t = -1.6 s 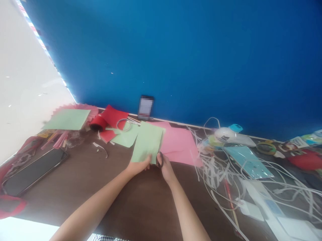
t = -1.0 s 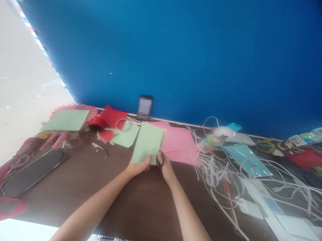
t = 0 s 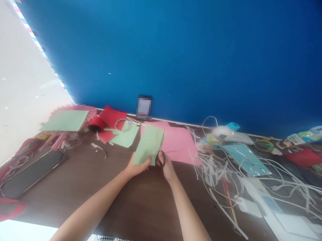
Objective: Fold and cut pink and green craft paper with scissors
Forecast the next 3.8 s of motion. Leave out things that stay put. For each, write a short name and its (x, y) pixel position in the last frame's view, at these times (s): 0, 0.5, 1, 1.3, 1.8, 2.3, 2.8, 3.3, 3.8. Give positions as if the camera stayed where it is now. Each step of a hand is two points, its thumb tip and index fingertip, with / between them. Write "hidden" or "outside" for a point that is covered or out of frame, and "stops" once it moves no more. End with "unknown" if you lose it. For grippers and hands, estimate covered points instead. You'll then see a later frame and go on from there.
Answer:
folded light green paper: (149, 145) (149, 144) (150, 146) (150, 146) (151, 146) (151, 147) (151, 148) (155, 151) (150, 143)
black-handled scissors: (161, 155) (161, 155) (162, 155) (162, 154) (163, 155) (163, 154) (164, 155) (170, 148) (173, 149)
left hand: (151, 156)/(148, 167) (152, 157)/(148, 167) (152, 157)/(149, 167) (152, 158)/(150, 166) (151, 159)/(149, 167) (151, 160)/(149, 167) (151, 161)/(150, 168) (151, 163)/(150, 168) (150, 155)/(147, 165)
right hand: (159, 151)/(158, 160) (159, 151)/(157, 159) (159, 151)/(157, 158) (160, 151)/(158, 158) (160, 150)/(159, 158) (161, 150)/(159, 159) (162, 150)/(161, 158) (168, 148)/(165, 155) (171, 147)/(164, 150)

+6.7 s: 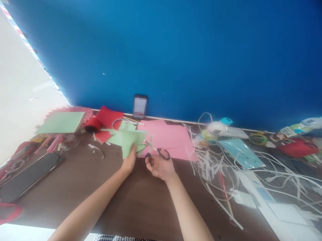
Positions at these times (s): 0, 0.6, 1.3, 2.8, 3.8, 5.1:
folded light green paper: (130, 141) (137, 136) (150, 145) (150, 145) (124, 133) (127, 134)
black-handled scissors: (154, 151) (161, 147) (170, 149) (164, 147) (144, 155) (145, 156)
left hand: (135, 143)/(140, 140) (138, 146)/(139, 144) (147, 155)/(149, 155) (146, 155)/(146, 156) (135, 141)/(137, 147) (137, 143)/(138, 153)
right hand: (162, 146)/(149, 160) (168, 148)/(154, 157) (171, 147)/(157, 146) (166, 147)/(158, 152) (144, 162)/(146, 169) (146, 159)/(144, 167)

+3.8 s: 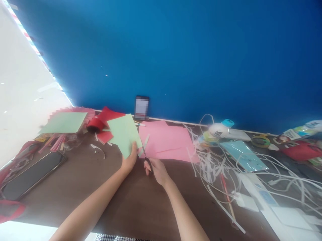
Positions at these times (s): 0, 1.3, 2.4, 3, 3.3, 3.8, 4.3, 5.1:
left hand: (136, 141)/(138, 148) (139, 144)/(139, 154) (138, 143)/(139, 148) (138, 144)/(140, 148) (139, 144)/(140, 152) (138, 143)/(139, 155) stops

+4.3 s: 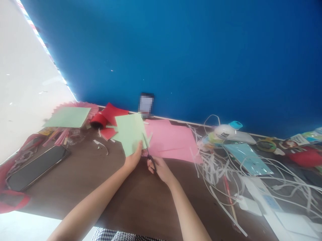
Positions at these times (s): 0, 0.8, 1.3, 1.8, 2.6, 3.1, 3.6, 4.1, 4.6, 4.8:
folded light green paper: (131, 133) (131, 133) (132, 133) (141, 137) stops
black-handled scissors: (149, 155) (149, 156) (149, 155) (154, 154) stops
left hand: (141, 141)/(143, 153) (141, 141)/(143, 153) (142, 141)/(144, 154) (149, 148)/(149, 164) (150, 149)/(149, 167) (150, 149)/(149, 166) (150, 148)/(151, 162) (150, 148)/(152, 159) (149, 149)/(151, 161) (149, 148)/(150, 154)
right hand: (147, 161)/(150, 166) (147, 160)/(150, 166) (147, 160)/(149, 166) (154, 156)/(149, 164) stops

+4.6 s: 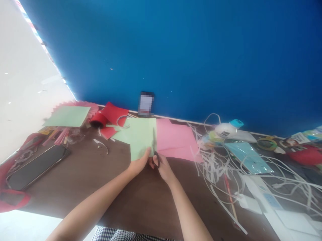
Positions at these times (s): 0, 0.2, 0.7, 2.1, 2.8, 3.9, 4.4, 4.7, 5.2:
folded light green paper: (143, 137) (143, 137) (142, 137) (154, 144) (153, 145) (153, 145) (152, 145) (152, 145) (148, 141)
black-handled scissors: (155, 153) (155, 153) (154, 153) (165, 153) (164, 153) (163, 152) (162, 151) (162, 149) (165, 145)
left hand: (150, 148)/(152, 160) (149, 147)/(151, 153) (148, 146)/(149, 148) (153, 158)/(156, 159) (154, 160)/(160, 157) (153, 159)/(157, 158) (153, 159)/(157, 153) (154, 159)/(157, 159) (152, 153)/(154, 150)
right hand: (154, 154)/(153, 164) (154, 154)/(153, 164) (152, 154)/(153, 162) (164, 151)/(159, 158) (163, 150)/(156, 156) (161, 150)/(151, 150) (160, 150)/(151, 148) (159, 150)/(151, 150) (163, 147)/(158, 153)

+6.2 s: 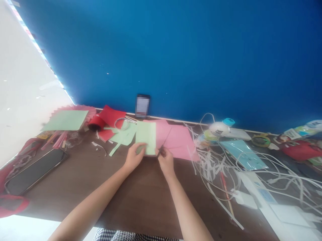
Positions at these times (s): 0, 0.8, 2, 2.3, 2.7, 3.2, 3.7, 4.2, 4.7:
folded light green paper: (146, 138) (134, 129) (133, 130) (141, 132) (144, 152) (147, 150) stops
black-handled scissors: (163, 146) (155, 148) (159, 143) (166, 141) stops
left hand: (143, 148)/(145, 144) (138, 142)/(135, 134) (140, 144)/(135, 135) (138, 145)/(139, 135) (133, 153)/(143, 146) (140, 161)/(140, 159) (136, 159)/(135, 162) (134, 155)/(131, 160) (133, 155)/(131, 158)
right hand: (155, 148)/(157, 149) (152, 154)/(150, 153) (157, 149)/(160, 148) (166, 149)/(164, 145) (156, 155)/(151, 148) (150, 160)/(149, 162) (152, 159)/(153, 163) (153, 156)/(156, 159) (153, 155)/(157, 160)

